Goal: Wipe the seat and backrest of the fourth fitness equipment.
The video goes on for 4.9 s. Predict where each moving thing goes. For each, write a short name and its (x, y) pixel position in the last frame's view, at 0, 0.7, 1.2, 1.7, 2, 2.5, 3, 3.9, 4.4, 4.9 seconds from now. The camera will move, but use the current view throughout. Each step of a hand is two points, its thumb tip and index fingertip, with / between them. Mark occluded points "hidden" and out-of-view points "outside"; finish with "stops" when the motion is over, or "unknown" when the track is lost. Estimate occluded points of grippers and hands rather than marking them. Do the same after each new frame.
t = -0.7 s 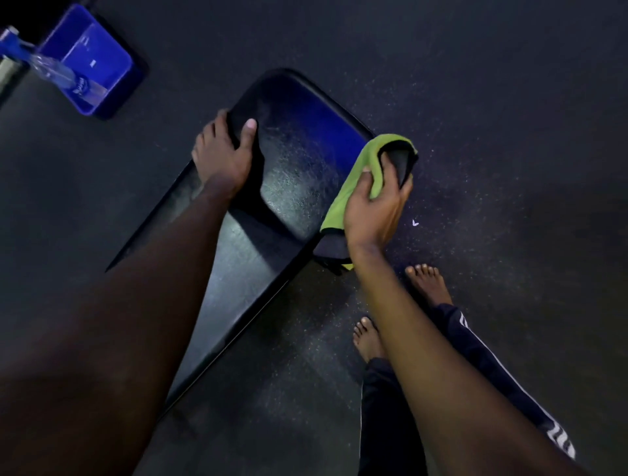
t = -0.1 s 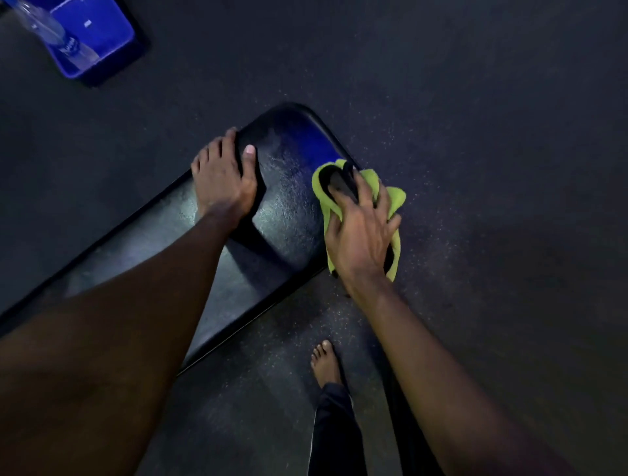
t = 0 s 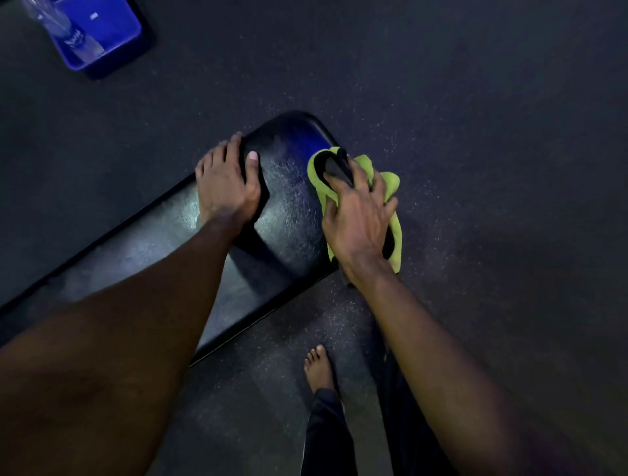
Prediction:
green and grey cleaning cloth: (355, 204) (349, 181) outside hidden hidden hidden hidden hidden hidden hidden
left hand: (249, 154)/(234, 137) (251, 158)/(236, 141) outside unknown
right hand: (331, 204)/(331, 173) (319, 169)/(320, 159) outside unknown

